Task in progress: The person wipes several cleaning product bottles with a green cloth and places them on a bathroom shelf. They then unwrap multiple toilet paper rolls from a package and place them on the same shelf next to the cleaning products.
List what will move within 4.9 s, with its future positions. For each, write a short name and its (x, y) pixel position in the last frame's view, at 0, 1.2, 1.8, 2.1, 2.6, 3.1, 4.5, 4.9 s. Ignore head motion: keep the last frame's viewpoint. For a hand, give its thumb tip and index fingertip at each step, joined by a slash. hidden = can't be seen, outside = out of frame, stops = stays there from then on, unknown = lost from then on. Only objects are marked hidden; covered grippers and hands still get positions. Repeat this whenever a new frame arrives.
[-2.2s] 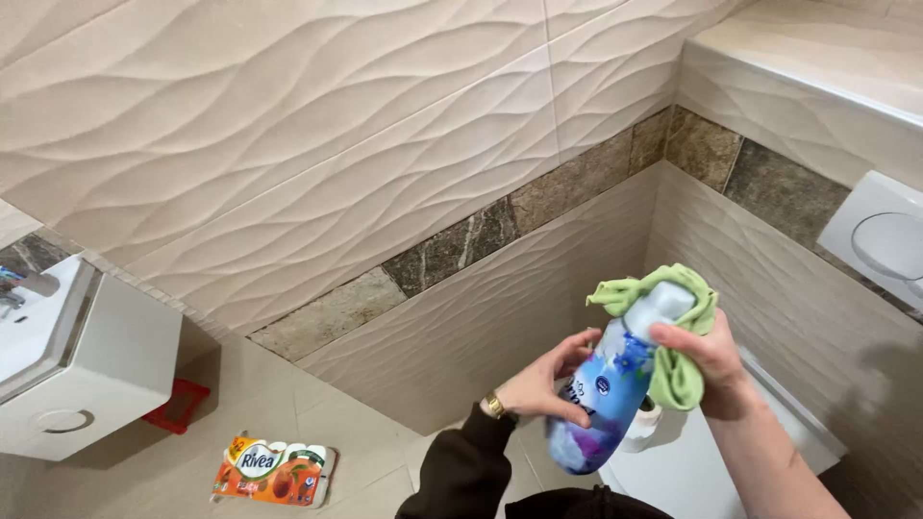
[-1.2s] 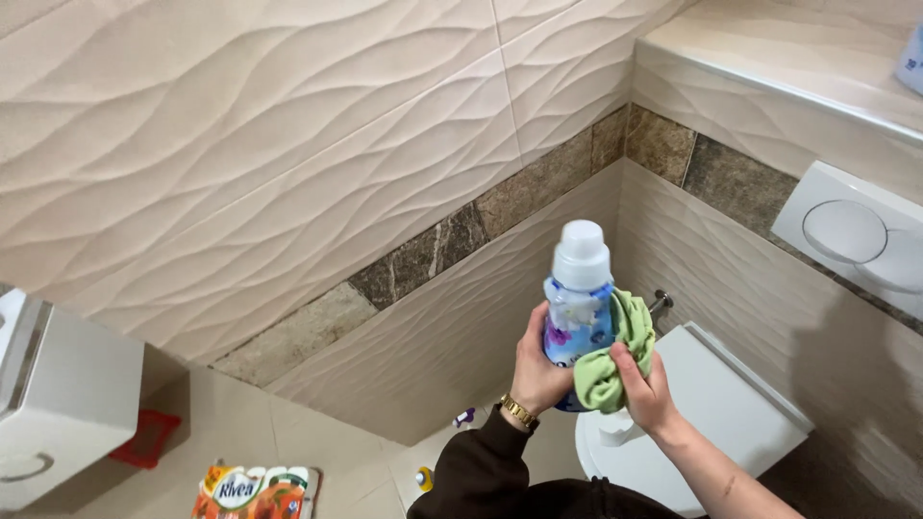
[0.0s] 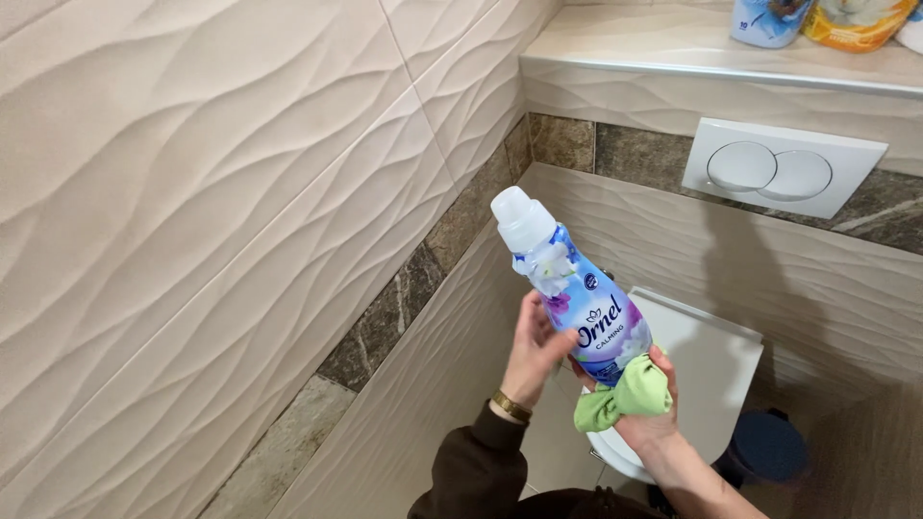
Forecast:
green cloth: (626, 396) (726, 235) (835, 243) (855, 241) (851, 247) (847, 243) (828, 215) (798, 221)
blue Ornel softener bottle: (580, 300) (767, 162) (833, 3) outside outside outside outside outside
left hand: (588, 331)/(560, 284) (672, 272)/(628, 224) (726, 133)/(681, 106) (746, 64)/(704, 46) (747, 50)/(720, 29) (734, 61)/(675, 49) (743, 88)/(691, 67) (753, 137)/(724, 118)
right hand: (635, 355)/(616, 332) (726, 232)/(732, 216) (832, 240)/(842, 226) (853, 237)/(863, 224) (848, 244)/(864, 230) (842, 241)/(861, 229) (826, 216)/(835, 201) (795, 221)/(799, 207)

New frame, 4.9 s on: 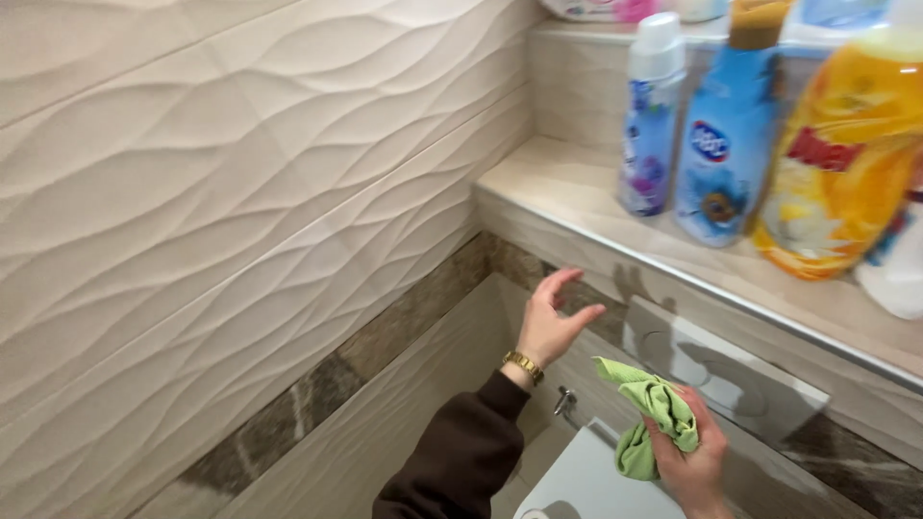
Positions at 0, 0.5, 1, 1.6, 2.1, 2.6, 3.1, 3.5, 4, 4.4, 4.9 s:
green cloth: (652, 414) (513, 457) outside outside outside outside outside outside outside outside outside
white spray bottle with purple trigger: hidden (360, 518) (360, 518) (360, 518) (360, 518) (360, 518) (360, 518) (360, 518) (361, 483) (364, 506) outside
left hand: (603, 307)/(585, 272) (448, 454)/(470, 432) outside outside outside outside outside (352, 513)/(350, 492) (340, 502)/(351, 498) (342, 517)/(350, 515) outside
right hand: (648, 413)/(656, 395) (508, 454)/(511, 433) outside outside outside outside outside outside outside outside outside

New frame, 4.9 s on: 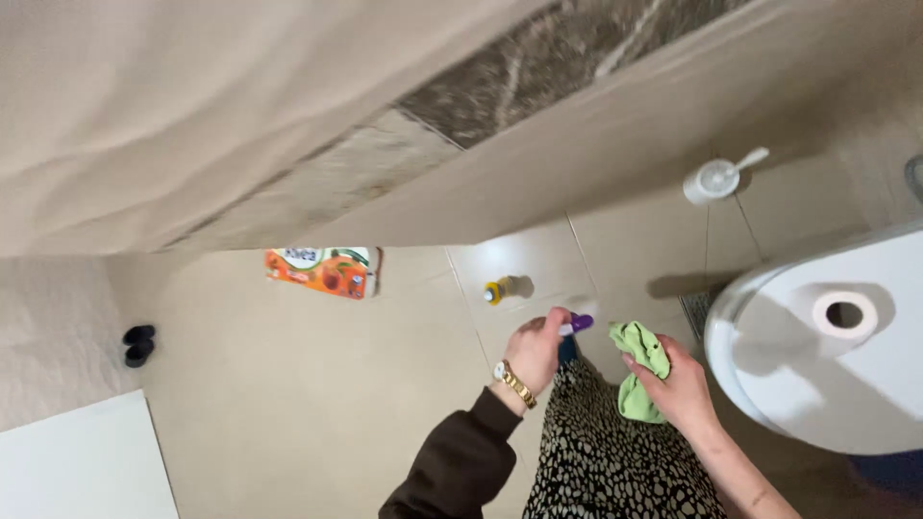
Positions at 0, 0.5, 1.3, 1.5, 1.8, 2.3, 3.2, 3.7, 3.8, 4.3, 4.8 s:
green cloth: (642, 366) (610, 371) outside (619, 502) outside (444, 518) (544, 497) (558, 412) (565, 430) (586, 470) outside
white spray bottle with purple trigger: (574, 327) (601, 340) (582, 320) (569, 326) (564, 324) (524, 316) (569, 331) (534, 267) (512, 262) (503, 244) (526, 312)
left hand: (552, 334)/(566, 318) (564, 444)/(576, 435) outside/(572, 408) (572, 518)/(558, 437) outside/(541, 445) outside/(506, 462) outside/(579, 479) (539, 473)/(505, 390) (519, 507)/(475, 405) (446, 449)/(434, 378) outside/(422, 463)
right hand: (629, 360)/(642, 341) (575, 407)/(604, 340) (524, 495)/(570, 438) (551, 505)/(595, 445) outside/(698, 500) outside/(447, 460) (474, 512)/(462, 426) (511, 479)/(544, 404) (514, 490)/(553, 396) (602, 433)/(576, 370) (542, 493)/outside

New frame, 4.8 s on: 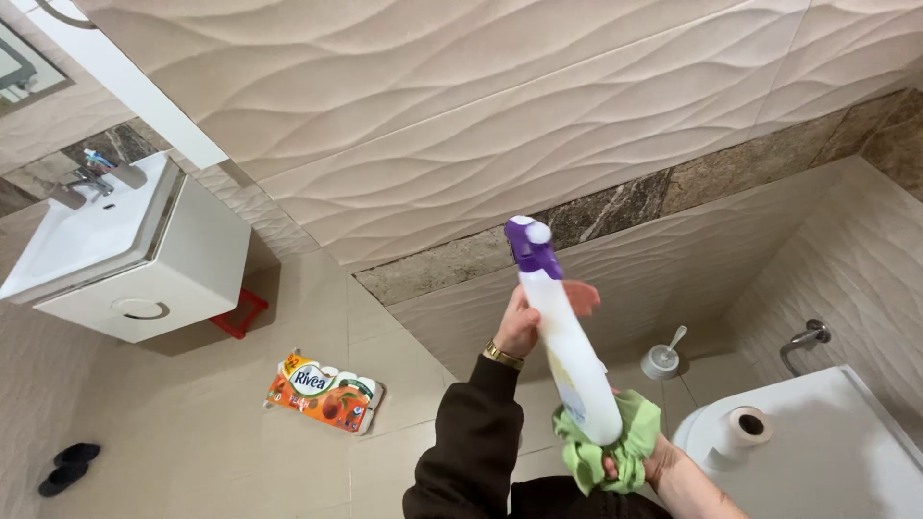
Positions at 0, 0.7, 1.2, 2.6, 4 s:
green cloth: (606, 444) (652, 372) (647, 402) outside outside
white spray bottle with purple trigger: (570, 346) (565, 316) (590, 324) outside (901, 239)
left hand: (537, 317)/(578, 287) (534, 265)/(534, 260) (587, 271)/(604, 264) (910, 439)/(865, 333) outside/(911, 248)
right hand: (604, 385)/(570, 415) (619, 376)/(631, 366) (628, 407)/(627, 367) (914, 354)/outside outside

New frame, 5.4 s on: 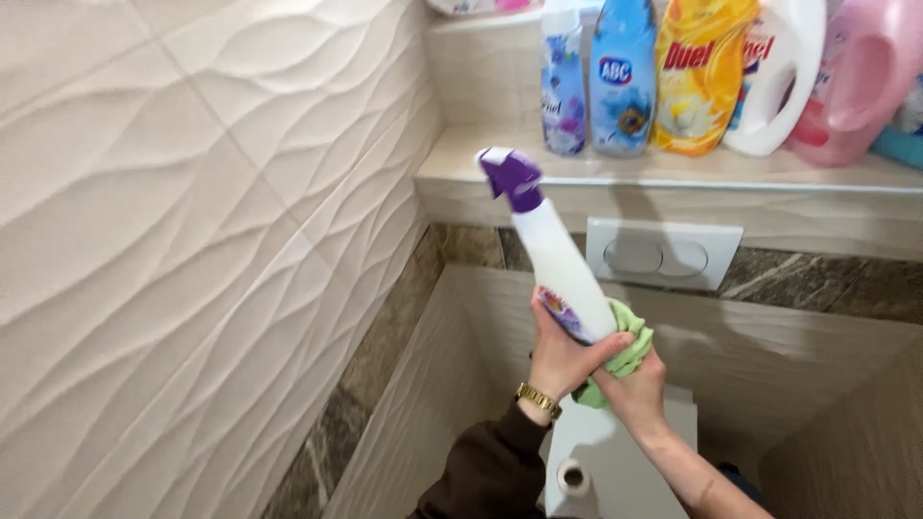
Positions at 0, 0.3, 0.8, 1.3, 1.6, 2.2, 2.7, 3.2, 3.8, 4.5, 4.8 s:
green cloth: (622, 346) (614, 324) (631, 301) (641, 284) (646, 282) (646, 281) (646, 280) (648, 276) (637, 284) (615, 339) (576, 378)
white spray bottle with purple trigger: (557, 262) (535, 201) (456, 77) (481, 56) (480, 60) (490, 55) (491, 55) (496, 64) stops
left hand: (627, 340)/(538, 288) (609, 306)/(561, 264) (579, 207)/(533, 165) (577, 152)/(533, 121) (572, 147)/(533, 121) (571, 145)/(532, 110) (577, 146)/(522, 112) (577, 155)/(520, 122) (573, 204)/(526, 163) (559, 298)/(529, 262) (518, 356)/(492, 326)
right hand: (588, 358)/(617, 332) (575, 342)/(613, 298) (595, 310)/(631, 292) (606, 290)/(641, 273) (610, 286)/(645, 270) (613, 285)/(647, 269) (614, 284)/(649, 263) (616, 279)/(652, 259) (603, 289)/(636, 271) (585, 354)/(606, 326) (550, 396)/(567, 366)

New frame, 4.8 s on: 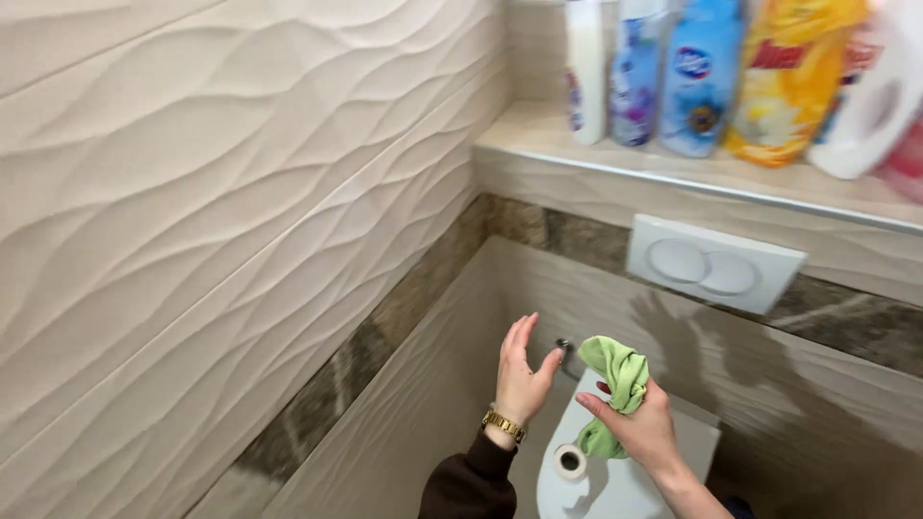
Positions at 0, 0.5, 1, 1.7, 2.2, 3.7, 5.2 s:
green cloth: (613, 386) (407, 486) outside outside outside outside outside
small yellow bottle: hidden hidden outside outside outside outside (417, 485)
left hand: (557, 351)/(536, 316) (342, 479)/(327, 450) outside outside outside outside outside
right hand: (582, 398)/(607, 372) outside/(397, 474) outside outside outside outside outside/(352, 507)

